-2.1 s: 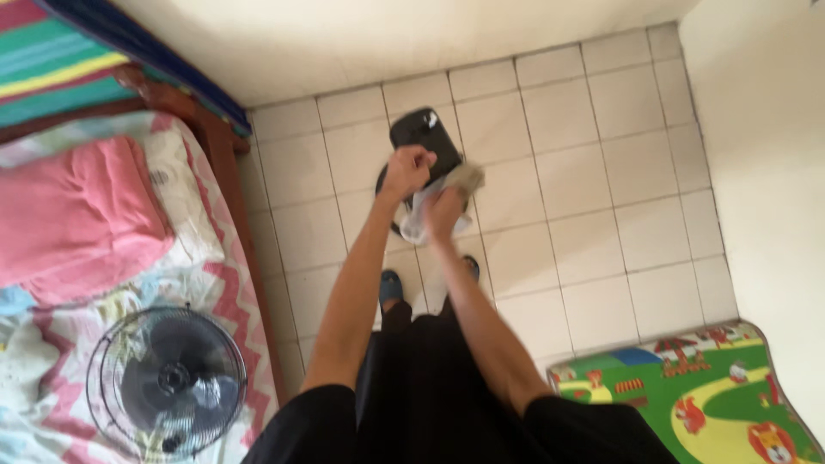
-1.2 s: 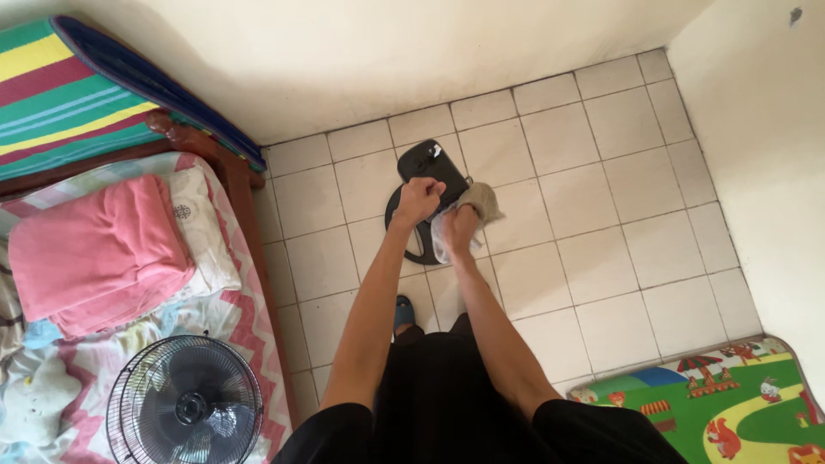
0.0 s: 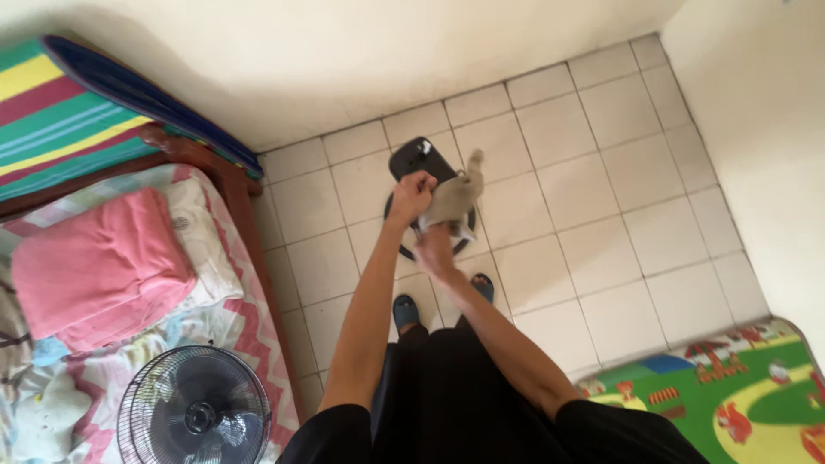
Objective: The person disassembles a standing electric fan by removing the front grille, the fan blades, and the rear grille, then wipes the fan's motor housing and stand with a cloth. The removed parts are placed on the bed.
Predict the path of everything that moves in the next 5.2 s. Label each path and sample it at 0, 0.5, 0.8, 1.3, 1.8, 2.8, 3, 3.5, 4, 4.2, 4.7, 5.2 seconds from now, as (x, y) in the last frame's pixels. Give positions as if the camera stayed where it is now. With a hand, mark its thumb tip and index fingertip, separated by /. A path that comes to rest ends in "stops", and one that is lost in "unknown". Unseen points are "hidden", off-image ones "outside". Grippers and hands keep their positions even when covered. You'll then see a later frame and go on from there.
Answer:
grey cleaning cloth: (452, 204) (456, 215) (449, 217) (509, 246) (454, 216) (467, 201) (476, 194) (464, 191) (458, 194) (460, 194) (467, 181) (466, 211)
right hand: (425, 231)/(426, 220) (423, 233)/(424, 235) (457, 189)/(456, 190) (528, 227)/(515, 224) (449, 209)/(453, 203) (446, 205)/(453, 202) (446, 200)/(456, 196) (442, 203)/(450, 198) (441, 200)/(453, 199) (435, 209)/(445, 201) (448, 205)/(456, 195) (465, 199)/(468, 194)

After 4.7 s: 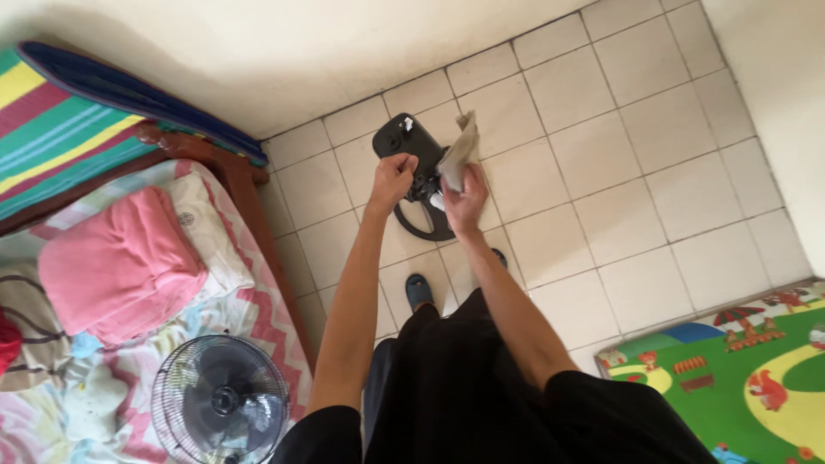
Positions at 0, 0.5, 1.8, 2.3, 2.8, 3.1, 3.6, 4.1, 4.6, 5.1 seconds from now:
grey cleaning cloth: (458, 157) (461, 189) (461, 194) (425, 221) (442, 218) (436, 219) (429, 220) (451, 207) (413, 231) (418, 225)
left hand: (414, 159)/(414, 168) (414, 158)/(413, 165) (443, 166)/(431, 143) (452, 160)/(439, 146) (446, 171)/(435, 154) (441, 172)/(429, 155) (443, 170)/(432, 154) (441, 168)/(430, 151) (440, 172)/(429, 154) (435, 166)/(424, 149)
right hand: (440, 185)/(446, 174) (459, 176)/(462, 170) (455, 186)/(456, 183) (429, 206)/(430, 200) (408, 221)/(405, 222) (415, 223)/(412, 225) (412, 220)/(414, 226) (421, 219)/(424, 209) (422, 213)/(424, 203) (412, 227)/(417, 210)

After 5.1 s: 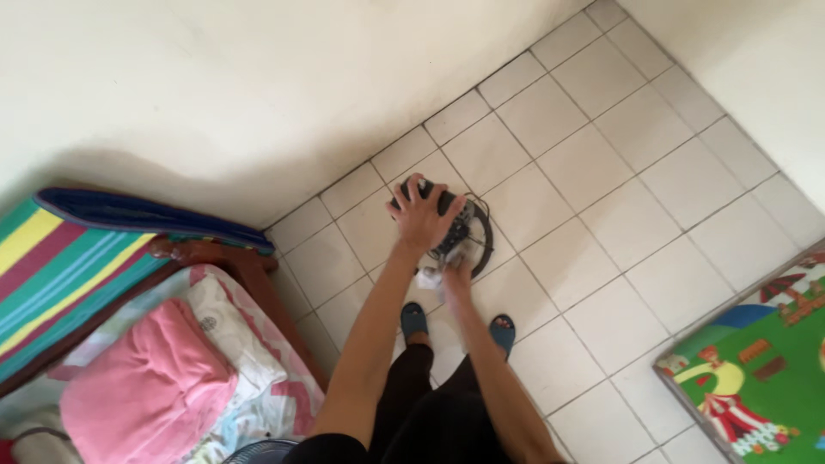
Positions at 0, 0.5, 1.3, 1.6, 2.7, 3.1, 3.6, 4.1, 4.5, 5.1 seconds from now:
grey cleaning cloth: (451, 260) (509, 199) (477, 242) (523, 167) (503, 167) (542, 200) (537, 207) (571, 248) (578, 314) (622, 325)
black power cord with plug: hidden hidden (470, 194) (470, 194) (466, 232) (411, 208) (488, 289) (512, 377) (555, 343) (610, 364)
left hand: (464, 200)/(446, 187) (458, 191)/(448, 183) (435, 182)/(426, 165) (461, 214)/(400, 208) (468, 229)/(425, 218) (424, 200)/(423, 204) (501, 287)/(495, 290) (504, 365)/(502, 359) (565, 350)/(544, 336) (608, 365)/(606, 360)
right hand: (447, 263)/(447, 246) (482, 218)/(480, 213) (513, 220)/(504, 211) (542, 97)/(525, 113) (501, 136)/(500, 142) (523, 159)/(518, 171) (550, 126)/(543, 139) (591, 191)/(563, 200) (612, 287)/(579, 288) (626, 286)/(598, 292)

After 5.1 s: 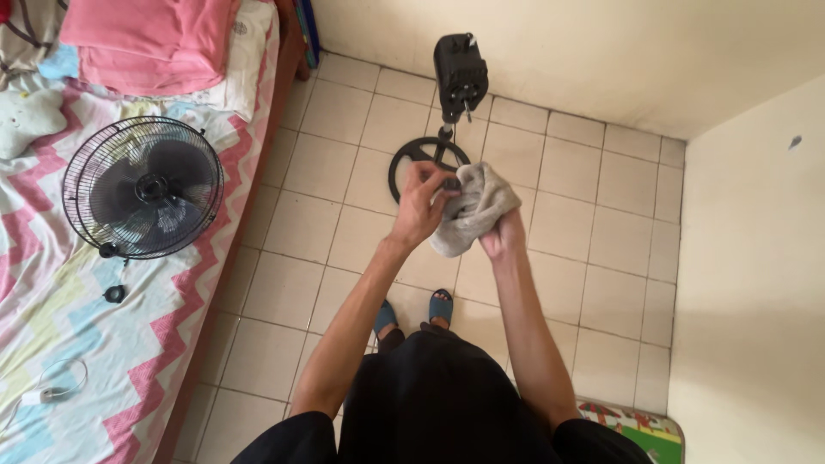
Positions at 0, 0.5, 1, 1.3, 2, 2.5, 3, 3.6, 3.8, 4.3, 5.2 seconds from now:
grey cleaning cloth: (474, 208) (467, 183) (477, 190) (469, 181) (491, 184) (483, 185) (479, 181) (488, 203) (494, 198) (485, 198) (460, 188)
black power cord with plug: (450, 184) (451, 159) (456, 155) (456, 162) (459, 148) (465, 156) (459, 161) (476, 175) (471, 173) (471, 168) (454, 149)
left hand: (447, 190)/(451, 172) (450, 166)/(454, 151) (453, 164)/(454, 149) (450, 170)/(455, 155) (457, 152)/(464, 141) (461, 158)/(465, 146) (460, 165)/(458, 180) (477, 183)/(481, 187) (476, 182)/(483, 178) (473, 176)/(478, 168) (456, 157)/(451, 136)
right hand: (500, 180)/(482, 170) (479, 166)/(470, 138) (482, 159)/(475, 134) (478, 168)/(457, 146) (526, 139)/(513, 129) (480, 179)/(508, 132) (466, 178)/(502, 126) (517, 154)/(508, 126) (515, 149)/(518, 133) (486, 178)/(488, 153) (472, 161)/(465, 136)

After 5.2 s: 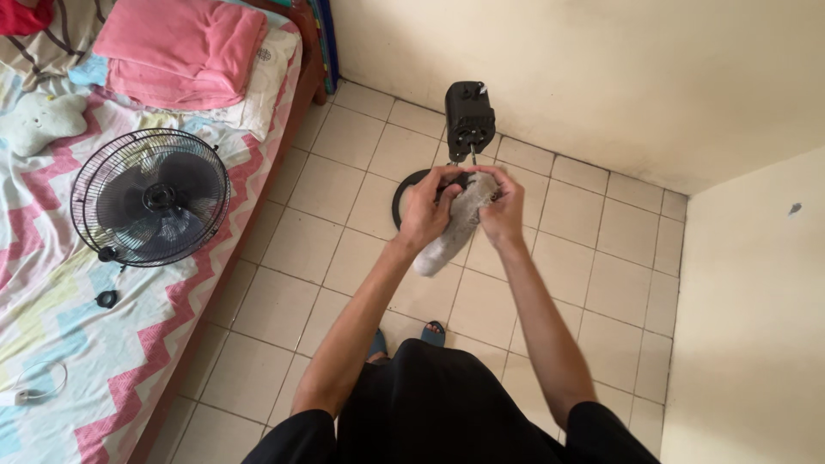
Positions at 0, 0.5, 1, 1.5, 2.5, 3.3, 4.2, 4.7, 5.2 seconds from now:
grey cleaning cloth: (460, 219) (448, 233) (453, 220) (455, 229) (440, 239) (432, 242) (458, 234) (455, 221) (500, 225)
black power cord with plug: (458, 182) (448, 186) (441, 199) (435, 212) (433, 202) (428, 204) (431, 192) (446, 191) (443, 193)
left hand: (459, 189)/(455, 170) (450, 192)/(450, 181) (438, 203)/(440, 199) (441, 221)/(441, 204) (436, 209)/(437, 194) (432, 213)/(436, 201) (444, 193)/(442, 191) stops
right hand: (474, 195)/(469, 171) (467, 191)/(459, 178) (461, 194)/(457, 188) (464, 210)/(448, 200) (457, 200)/(442, 201) (451, 212)/(445, 199) (463, 202)/(475, 192) (470, 188)/(473, 193) (486, 195)/(473, 178)

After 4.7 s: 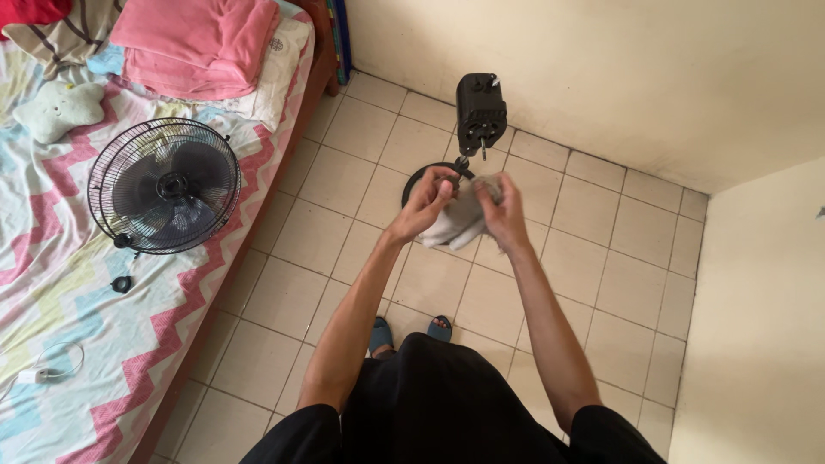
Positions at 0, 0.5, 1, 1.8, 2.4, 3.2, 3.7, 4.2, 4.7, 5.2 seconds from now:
grey cleaning cloth: (459, 217) (504, 222) (462, 207) (477, 210) (458, 219) (428, 251) (458, 241) (458, 235) (453, 247) (446, 251)
black power cord with plug: (450, 186) (446, 188) (446, 192) (457, 197) (439, 193) (443, 209) (432, 205) (443, 202) (447, 208) (443, 202)
left hand: (451, 186)/(454, 182) (446, 188)/(449, 180) (453, 197)/(456, 169) (453, 195)/(454, 168) (449, 195)/(443, 183) (451, 212)/(450, 205) (441, 205)/(441, 195) (446, 209)/(447, 201) (446, 209)/(450, 206) (451, 206)/(447, 199)
right hand: (474, 183)/(478, 187) (490, 191)/(477, 173) (494, 194)/(471, 181) (488, 193)/(471, 180) (474, 201)/(459, 188) (460, 216)/(454, 207) (467, 209)/(455, 208) (465, 208)/(462, 204) (458, 209)/(460, 207) (466, 206)/(458, 209)

